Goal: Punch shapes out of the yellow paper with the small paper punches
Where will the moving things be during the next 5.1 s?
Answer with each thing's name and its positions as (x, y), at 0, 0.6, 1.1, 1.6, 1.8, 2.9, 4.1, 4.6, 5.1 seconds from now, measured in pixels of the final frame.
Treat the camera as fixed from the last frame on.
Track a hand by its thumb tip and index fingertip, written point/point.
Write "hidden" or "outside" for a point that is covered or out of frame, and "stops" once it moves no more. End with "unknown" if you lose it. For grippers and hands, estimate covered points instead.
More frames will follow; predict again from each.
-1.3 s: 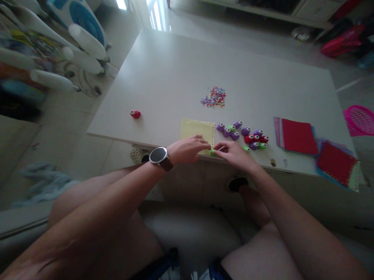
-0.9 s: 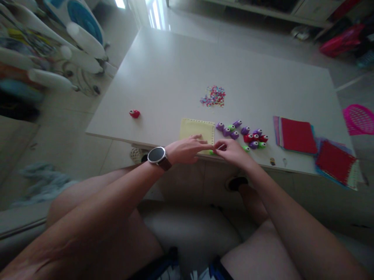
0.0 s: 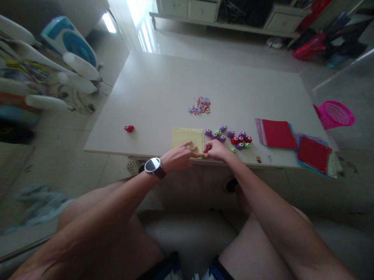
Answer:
yellow paper sheet: (188, 143) (184, 142) (180, 142) (173, 142) (170, 143) (178, 143) (184, 155) (184, 162) (183, 162)
green paper punch: (204, 156) (206, 149) (214, 148) hidden hidden (214, 148) hidden hidden hidden
purple paper punch: hidden hidden hidden hidden hidden (223, 148) (203, 156) (207, 149) (202, 147)
left hand: (190, 163)/(202, 158) (190, 158)/(199, 152) (190, 152)/(194, 151) (186, 150)/(187, 150) (184, 149)/(185, 149) (188, 151)/(190, 151) (187, 149)/(191, 146) (186, 153)/(190, 144) (186, 154)/(191, 146)
right hand: (204, 156)/(203, 155) (207, 150)/(204, 147) (213, 149)/(209, 148) (205, 154)/(201, 153) (202, 154)/(198, 154) (233, 136)/(228, 134) (206, 157)/(205, 156) (209, 150)/(208, 149) (204, 148)/(204, 148)

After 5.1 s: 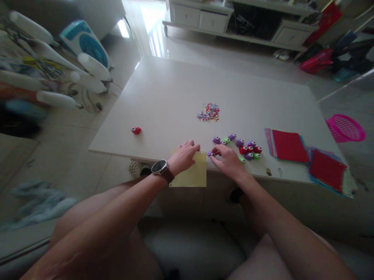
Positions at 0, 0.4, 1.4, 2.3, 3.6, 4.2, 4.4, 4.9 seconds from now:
purple paper punch: (210, 155) (210, 154) (208, 156) (206, 154) (208, 151) (216, 150) stops
left hand: (193, 161)/(198, 153) (192, 160)/(199, 153) (193, 160)/(201, 155) (193, 160)/(201, 157) (198, 156)/(196, 158) stops
right hand: (212, 156)/(212, 155) (212, 156)/(212, 156) (208, 157)/(207, 156) (206, 153)/(205, 153) (208, 149)/(207, 150) (215, 152)/(212, 149) (212, 154)/(206, 150) (212, 153)/(206, 147)

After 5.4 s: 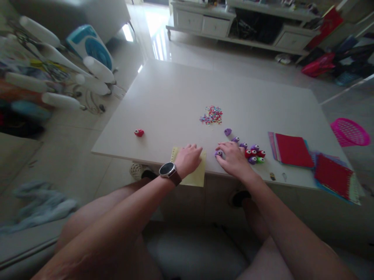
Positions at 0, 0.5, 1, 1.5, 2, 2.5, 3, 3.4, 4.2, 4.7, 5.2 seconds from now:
green paper punch: hidden (229, 155) (229, 155) (229, 155) (229, 155) (229, 155) (229, 155) (224, 159) (215, 158) stops
purple paper punch: (219, 154) (219, 154) (218, 155) (224, 149) (163, 133) (156, 131) (148, 130) stops
left hand: (199, 157)/(199, 155) (219, 181)/(219, 178) (211, 166)/(216, 161) (220, 154)/(223, 154) (165, 134)/(165, 131) (160, 134)/(158, 130) (195, 158)/(197, 149) (194, 159)/(195, 153) (201, 157)/(199, 159) stops
right hand: (218, 154)/(216, 151) (232, 137)/(233, 131) (226, 134)/(224, 132) (225, 136)/(224, 131) (207, 197)/(205, 196) (201, 198)/(200, 199) (234, 158)/(230, 157) (230, 160)/(226, 159) (217, 161)/(218, 159) (216, 161)/(217, 160) (215, 162)/(216, 161)

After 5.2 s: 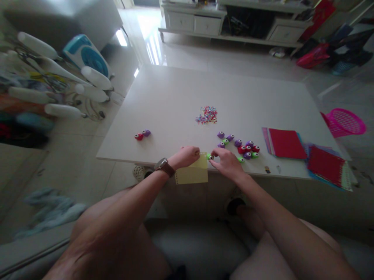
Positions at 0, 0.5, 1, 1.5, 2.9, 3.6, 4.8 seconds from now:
yellow paper sheet: (191, 167) (189, 168) (190, 169) (190, 169) (184, 170) (184, 171) (183, 173)
green paper punch: (209, 156) (207, 159) (207, 159) (206, 159) (199, 158) stops
left hand: (198, 156)/(198, 158) (198, 156)/(198, 159) (199, 156)/(198, 158) (196, 157)/(198, 155) (191, 162)/(195, 156) (190, 162)/(193, 160) (200, 160)/(191, 160)
right hand: (211, 159)/(212, 159) (211, 162)/(210, 160) (210, 161)/(210, 160) (207, 162)/(208, 160) (201, 160)/(199, 158) (199, 159)/(201, 158) (196, 158)/(199, 157)

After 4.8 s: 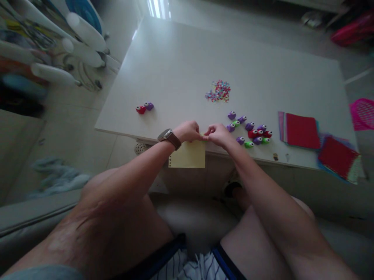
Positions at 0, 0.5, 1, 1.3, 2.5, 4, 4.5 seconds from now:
yellow paper sheet: (188, 152) (188, 150) (188, 150) (187, 150) (199, 143) (199, 143) (196, 147)
green paper punch: (206, 138) (214, 133) (222, 134) (222, 134) (212, 128) (155, 106) (155, 106)
purple paper punch: (240, 140) hidden hidden hidden hidden hidden (227, 140)
left hand: (206, 140)/(196, 140) (197, 144)/(196, 140) (194, 143)/(196, 140) (194, 143)/(196, 140) (219, 130)/(213, 129) (198, 134)/(199, 127) (195, 139)/(196, 131)
right hand: (202, 139)/(205, 138) (214, 133)/(214, 132) (224, 136)/(221, 134) (219, 136)/(213, 132) (213, 134)/(210, 129) (240, 135)/(239, 133) (228, 141)/(225, 140)

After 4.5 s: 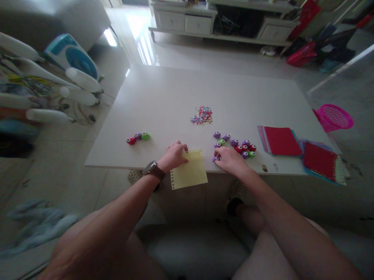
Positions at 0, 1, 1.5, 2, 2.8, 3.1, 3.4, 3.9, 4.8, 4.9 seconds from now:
purple paper punch: (215, 159) (207, 157) (206, 161) (206, 160) (205, 160) (205, 161) (206, 160) (207, 156) (213, 157) (214, 157)
left hand: (186, 161)/(187, 153) (189, 155)/(191, 152) (197, 165)/(196, 162) (197, 164)/(196, 162) (205, 159)/(197, 162) (208, 159)/(197, 161) (208, 159)/(198, 160) (193, 166)/(194, 163) stops
right hand: (217, 159)/(215, 158) (209, 159)/(208, 158) (206, 160)/(207, 160) (205, 160)/(206, 161) (204, 160)/(204, 160) (204, 161)/(205, 159) (204, 160)/(206, 160) (206, 159)/(205, 156) (212, 158)/(203, 152) (212, 157)/(203, 148)

